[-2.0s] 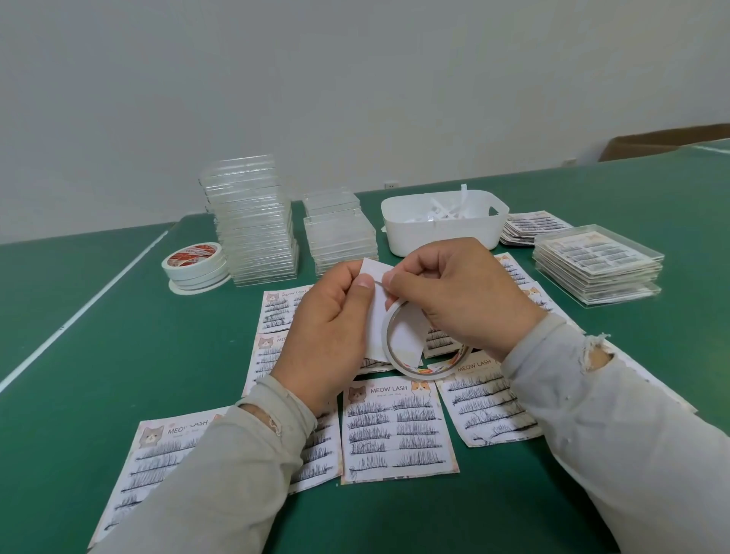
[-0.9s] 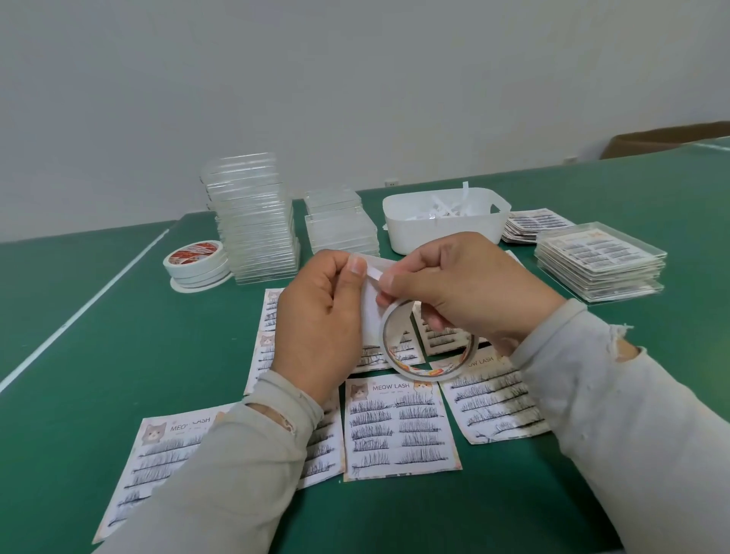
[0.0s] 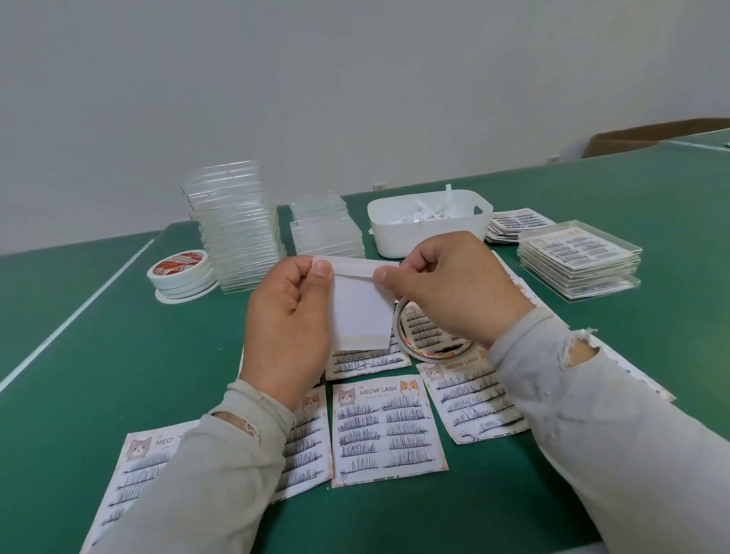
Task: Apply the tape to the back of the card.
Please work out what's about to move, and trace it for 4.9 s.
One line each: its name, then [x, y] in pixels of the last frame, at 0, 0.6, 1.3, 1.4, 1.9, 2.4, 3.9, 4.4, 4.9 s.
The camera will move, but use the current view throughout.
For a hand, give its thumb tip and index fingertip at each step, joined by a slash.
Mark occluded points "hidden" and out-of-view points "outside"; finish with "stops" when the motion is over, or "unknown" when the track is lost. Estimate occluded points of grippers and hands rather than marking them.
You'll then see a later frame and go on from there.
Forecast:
white-backed eyelash card: [358, 304] [358, 300] [363, 303] [367, 310] [363, 312] [344, 300] [368, 275] [359, 258] [358, 261]
thin roll of double-sided tape: [436, 323] [436, 322] [427, 313] [422, 314] [412, 311] [408, 315] [414, 323] [400, 339] [412, 331]
left hand: [320, 260]/[337, 272] [318, 258]/[339, 266] [343, 283]/[341, 255] [351, 286]/[351, 266] [353, 282]/[354, 268] [361, 282]/[361, 290] [333, 297]/[365, 285] [359, 279]/[368, 281] [363, 280]/[364, 296]
right hand: [378, 266]/[405, 290] [383, 266]/[396, 280] [379, 276]/[385, 280] [374, 279]/[380, 284] [366, 282]/[372, 289] [360, 285]/[370, 295] [392, 263]/[396, 272] [387, 257]/[366, 290] [374, 285]/[367, 290]

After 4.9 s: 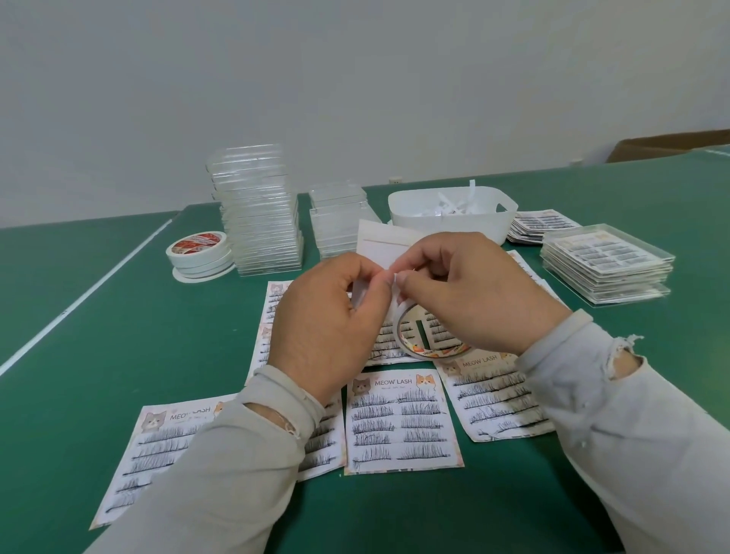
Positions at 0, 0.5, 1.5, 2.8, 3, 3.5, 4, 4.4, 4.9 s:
white-backed eyelash card: [383, 249] [382, 256] [401, 245] [408, 244] [410, 244] [412, 244] [407, 242] [401, 235] [387, 233]
thin roll of double-sided tape: [435, 324] [449, 329] [463, 336] [461, 344] [461, 345] [459, 345] [455, 346] [462, 346] [476, 326]
left hand: [388, 269]/[387, 285] [368, 258]/[381, 274] [386, 293]/[388, 245] [390, 294]/[395, 246] [390, 293]/[395, 246] [382, 281]/[399, 248] [391, 288]/[408, 266] [378, 274]/[399, 244] [358, 269]/[383, 244]
right hand: [398, 275]/[391, 280] [405, 274]/[405, 290] [411, 271]/[419, 290] [403, 284]/[416, 307] [403, 285]/[417, 306] [400, 285]/[418, 305] [386, 286]/[416, 307] [399, 285]/[407, 301] [403, 271]/[444, 293]

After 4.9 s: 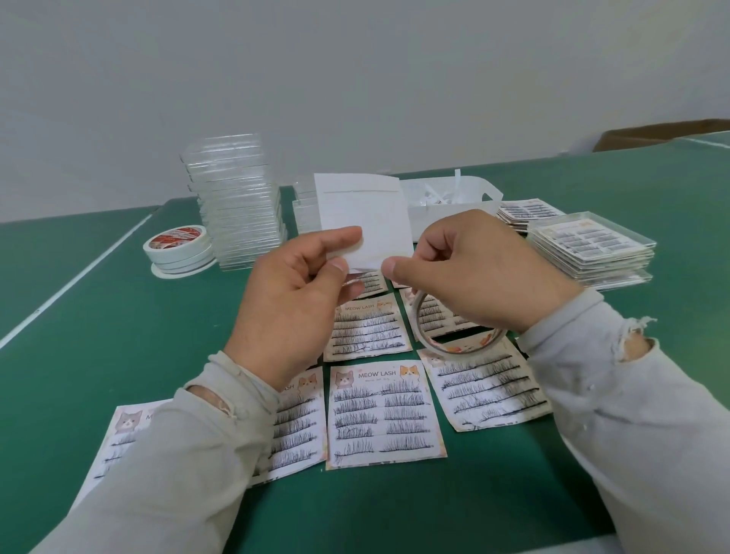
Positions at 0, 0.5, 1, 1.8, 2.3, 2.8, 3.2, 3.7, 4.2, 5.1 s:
white-backed eyelash card: [367, 222] [378, 220] [345, 214] [328, 207] [332, 197] [314, 200] [332, 206] [316, 199] [320, 216] [372, 240]
thin roll of double-sided tape: [459, 314] [464, 319] [441, 307] [412, 280] [407, 317] [399, 293] [386, 284] [390, 273] [407, 319] [404, 322]
left hand: [339, 259]/[363, 232] [359, 260]/[375, 234] [346, 250]/[333, 226] [361, 256]/[354, 219] [359, 255]/[347, 226] [332, 246]/[346, 227] [355, 249]/[370, 251] [341, 241]/[348, 224] [325, 255]/[281, 221] [347, 240]/[347, 236]
right hand: [384, 260]/[427, 282] [391, 256]/[441, 278] [389, 258]/[403, 274] [370, 255]/[379, 264] [360, 255]/[372, 272] [399, 220]/[392, 240] [406, 252]/[379, 235] [403, 241]/[376, 199] [383, 269]/[401, 282] [405, 232]/[424, 275]

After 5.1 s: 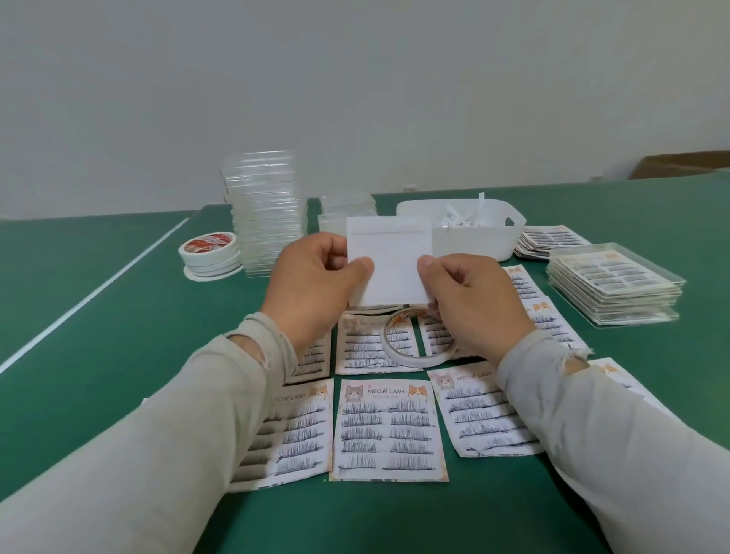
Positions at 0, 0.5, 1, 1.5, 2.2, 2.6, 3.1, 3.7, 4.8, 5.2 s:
white-backed eyelash card: [390, 260] [404, 283] [414, 297] [410, 297] [418, 290] [416, 294] [417, 290] [415, 291] [406, 317] [399, 295]
white tape backing strip: hidden hidden hidden hidden hidden hidden hidden hidden [385, 260] [464, 205]
left hand: [367, 258]/[367, 255] [369, 275]/[373, 273] [381, 267]/[382, 288] [361, 255]/[362, 294] [378, 270]/[375, 255] [374, 268]/[369, 262] [375, 267]/[366, 260] [372, 267]/[365, 263] [371, 258]/[374, 259] [378, 288]/[389, 286]
right hand: [423, 254]/[439, 297] [420, 254]/[446, 277] [405, 272]/[396, 265] [430, 251]/[406, 263] [406, 270]/[399, 258] [401, 273]/[399, 266] [403, 269]/[402, 263] [397, 271]/[399, 264] [398, 268]/[394, 258] [449, 220]/[439, 219]

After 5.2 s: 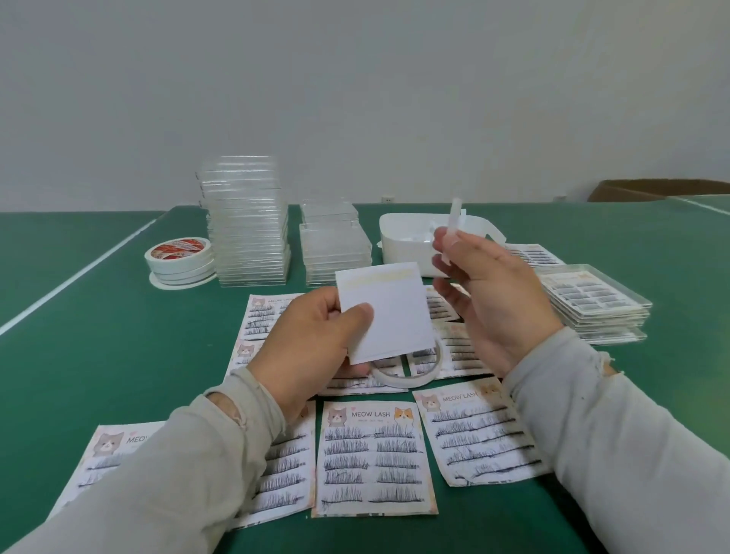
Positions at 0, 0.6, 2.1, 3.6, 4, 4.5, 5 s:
white-backed eyelash card: [386, 312] [333, 281] [406, 266] [398, 268] [405, 267] stops
white tape backing strip: [454, 223] [427, 216] hidden hidden hidden hidden hidden
left hand: [365, 304]/[375, 302] [314, 277]/[321, 271] [351, 300]/[346, 283] [348, 298]/[349, 307] [339, 282]/[346, 293] [352, 298]/[338, 288] [325, 281]/[325, 275]
right hand: [439, 237]/[429, 236] [426, 199]/[427, 217] [395, 265]/[387, 262] [387, 267]/[381, 266] stops

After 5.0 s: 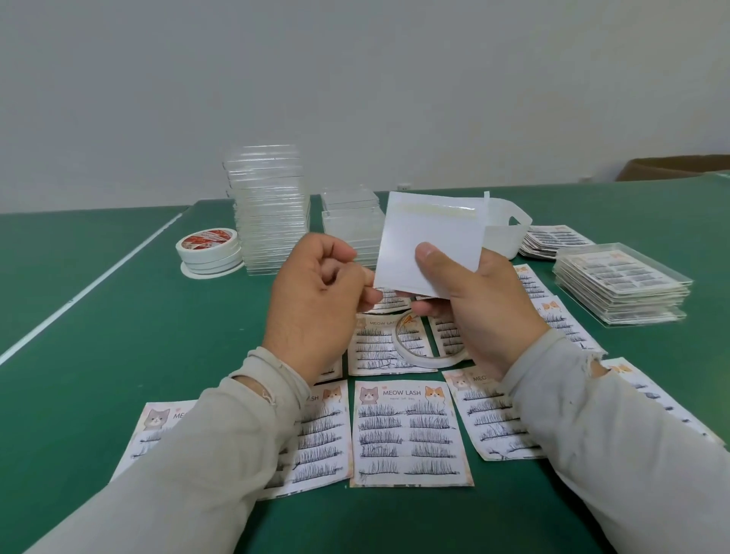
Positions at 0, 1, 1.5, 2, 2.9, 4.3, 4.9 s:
left hand: [353, 264]/[355, 258] [385, 276]/[388, 265] [387, 275]/[387, 265] [388, 275]/[375, 269] [381, 269]/[387, 252] [389, 275]/[385, 272] [375, 265]/[377, 265]
right hand: [418, 243]/[412, 246] [425, 242]/[418, 241] [427, 239]/[421, 236] [427, 237]/[423, 233] [415, 252]/[416, 238] [410, 254]/[412, 246] [407, 253]/[411, 248]

